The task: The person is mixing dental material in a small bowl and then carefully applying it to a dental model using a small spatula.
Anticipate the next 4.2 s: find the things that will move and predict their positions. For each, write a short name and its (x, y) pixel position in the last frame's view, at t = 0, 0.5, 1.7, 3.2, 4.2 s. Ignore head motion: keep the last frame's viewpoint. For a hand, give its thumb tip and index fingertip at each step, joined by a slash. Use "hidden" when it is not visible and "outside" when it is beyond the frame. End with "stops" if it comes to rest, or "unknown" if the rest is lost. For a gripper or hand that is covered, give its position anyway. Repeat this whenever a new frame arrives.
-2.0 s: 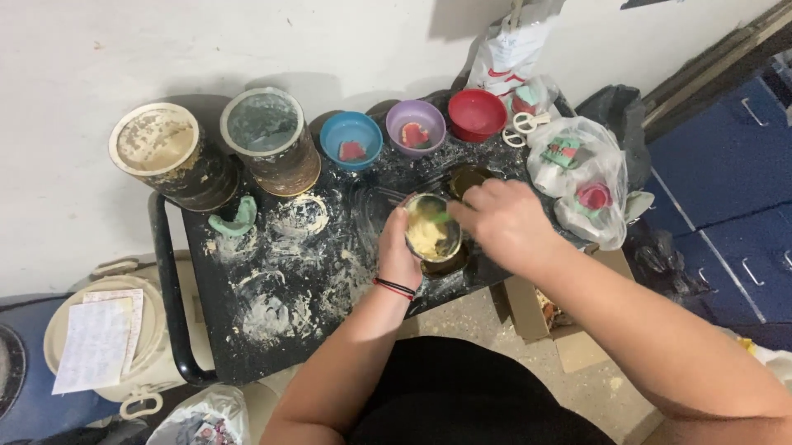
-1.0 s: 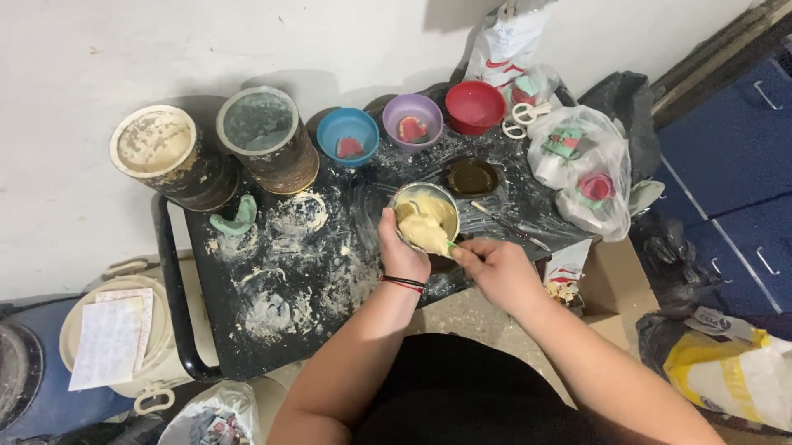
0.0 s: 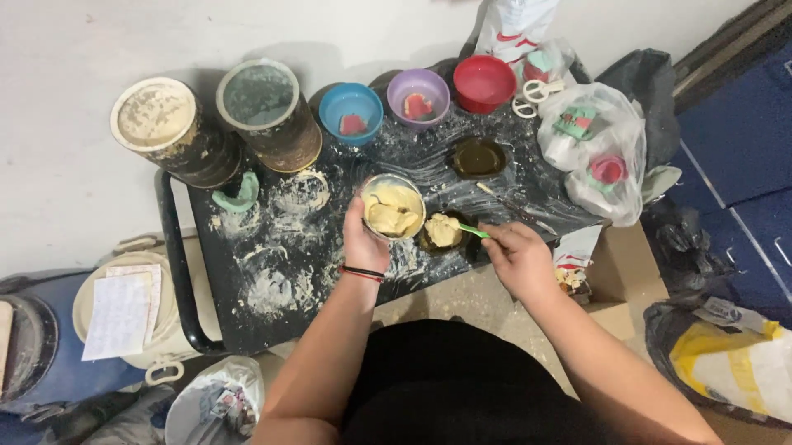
small mixing bowl: (391, 206) (424, 213) (375, 207) (397, 218) (411, 224)
green spatula: (465, 229) (452, 202) (466, 235) (465, 239) (447, 241)
left hand: (357, 199)/(373, 190) (407, 198)/(408, 179) (334, 201)/(355, 186) (370, 195)/(392, 189) (371, 185)/(405, 196)
right hand: (482, 242)/(481, 230) (471, 210)/(465, 205) (478, 242)/(471, 233) (482, 241)/(489, 260) (458, 245)/(449, 236)

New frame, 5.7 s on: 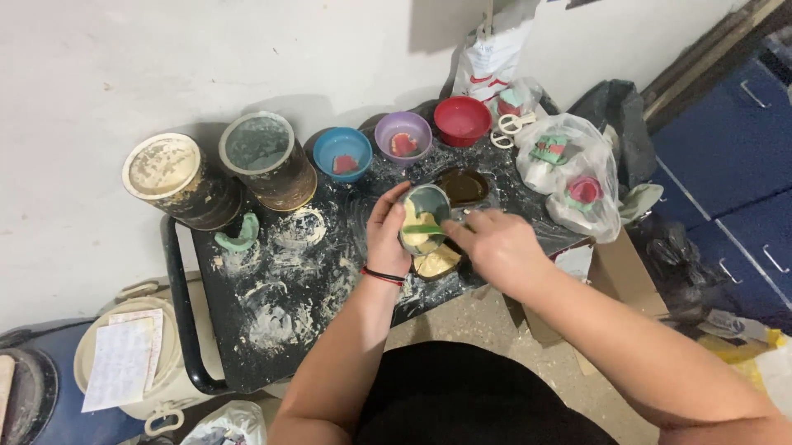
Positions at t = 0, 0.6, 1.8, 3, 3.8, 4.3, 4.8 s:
small mixing bowl: (424, 219) (409, 220) (376, 249) (378, 246) (377, 249) (351, 258) (353, 225)
green spatula: (431, 229) (430, 256) (454, 250) (456, 251) (447, 248) (431, 262) (387, 200)
left hand: (401, 200)/(406, 185) (378, 213)/(386, 196) (338, 250)/(352, 230) (345, 243)/(358, 230) (346, 229)/(371, 229) (325, 240)/(340, 231) (341, 244)/(336, 230)
right hand: (469, 223)/(451, 219) (448, 259)/(440, 263) (477, 253)/(459, 251) (478, 258)/(471, 251) (477, 255)/(457, 245) (440, 271)/(440, 277) (395, 218)/(394, 225)

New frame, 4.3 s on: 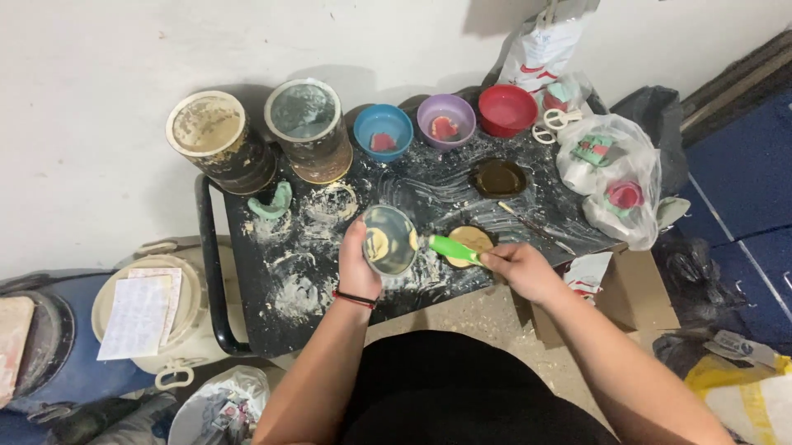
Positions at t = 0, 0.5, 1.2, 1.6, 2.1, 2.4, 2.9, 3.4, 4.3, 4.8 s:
small mixing bowl: (387, 240) (389, 208) stops
green spatula: (465, 253) (422, 186) (383, 205) stops
dental model with pink wax denture: (382, 142) (382, 142) (378, 142) (375, 142) (382, 98) (390, 110) (551, 191) (585, 319) (465, 261) (463, 258)
left hand: (362, 219)/(376, 211) (374, 225)/(367, 211) (338, 248)/(346, 245) (337, 258)/(347, 257) (337, 265)/(349, 263) (330, 276)/(341, 274) (412, 282)/(410, 275) (470, 275)/(454, 209) (457, 305)/(432, 243) (461, 301)/(452, 255)
right hand: (474, 263)/(472, 269) (428, 205)/(426, 213) (386, 143)/(381, 137) (381, 143)/(383, 132) (384, 107)/(375, 94) (390, 115)/(385, 100) (562, 188)/(569, 179) (580, 329)/(594, 320) (460, 260)/(459, 248) (481, 258)/(480, 250)

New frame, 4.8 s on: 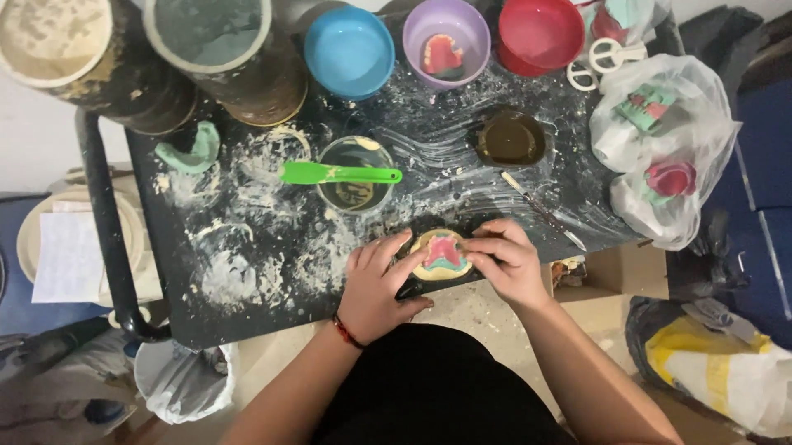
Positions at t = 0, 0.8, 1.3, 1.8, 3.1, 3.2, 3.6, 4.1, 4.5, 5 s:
thin metal spatula: (542, 210) (542, 210) (542, 210) (542, 210) (493, 232) (488, 229) (485, 234) (497, 254) (501, 275) (455, 292)
left hand: (433, 304)/(428, 250) (433, 289)/(430, 250) (432, 291)/(412, 240) (435, 294)/(430, 248) (442, 307)/(443, 258) (445, 317)/(452, 270) (449, 311)/(459, 267) (454, 311)/(460, 268) (455, 318)/(459, 267) (382, 268)/(380, 203)
right hand: (466, 253)/(465, 243) (462, 258)/(458, 248) (478, 246)/(476, 232) (463, 255)/(462, 246) (502, 232)/(494, 224) (496, 227)/(489, 221) (497, 232)/(489, 230) (509, 255)/(499, 253) (507, 285)/(504, 278) (451, 299)/(446, 285)

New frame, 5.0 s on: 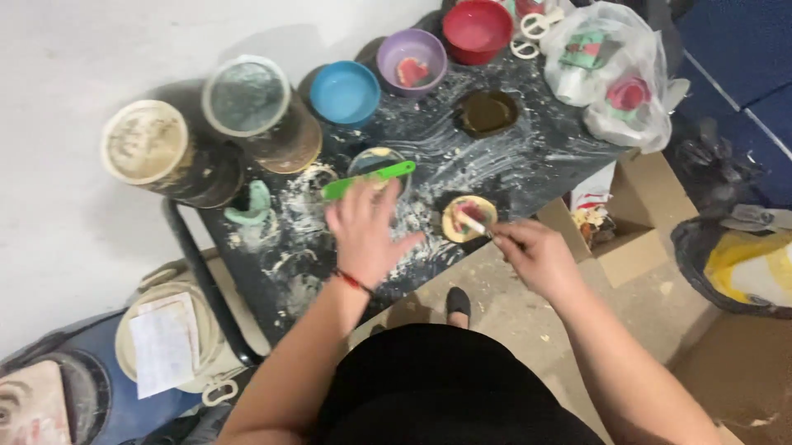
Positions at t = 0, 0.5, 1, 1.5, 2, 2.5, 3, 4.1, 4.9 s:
thin metal spatula: (490, 232) (427, 200) (525, 222) (494, 181) (484, 185) (498, 195) (498, 195) (509, 193) (507, 211)
left hand: (426, 235)/(408, 182) (406, 202)/(387, 132) (475, 265)/(453, 181) (459, 273)/(426, 204) (460, 247)/(455, 177) (459, 245)/(455, 176) (458, 246)/(458, 176) (460, 265)/(473, 223) (460, 269)/(471, 226)
right hand: (489, 239)/(481, 230) (448, 208)/(443, 210) (524, 213)/(511, 224) (496, 182)/(489, 176) (491, 182)/(482, 181) (503, 192)/(494, 192) (504, 191)/(492, 195) (509, 194)/(501, 190) (516, 212)/(505, 211)

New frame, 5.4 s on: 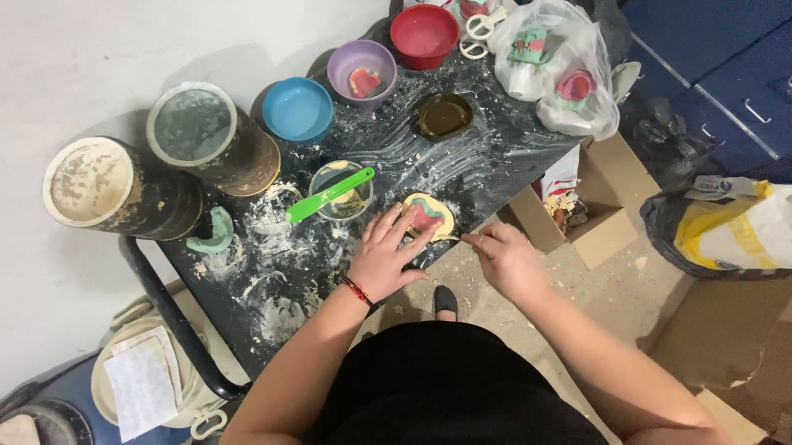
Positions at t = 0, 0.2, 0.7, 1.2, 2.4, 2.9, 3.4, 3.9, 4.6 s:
thin metal spatula: (465, 240) (454, 246) (391, 204) (481, 234) (462, 210) (458, 208) (458, 210) (457, 204) (466, 207)
left hand: (429, 274)/(435, 231) (406, 267)/(401, 215) (371, 217)/(341, 147) (428, 266)/(413, 185) (426, 260)/(405, 207) (427, 259)/(408, 207) stops
right hand: (473, 247)/(464, 242) (456, 254)/(448, 246) (403, 215)/(400, 214) (480, 226)/(468, 239) (444, 218)/(447, 204) (442, 216)/(446, 201) (440, 216)/(446, 202) (439, 214)/(444, 200) (477, 215)/(468, 206)

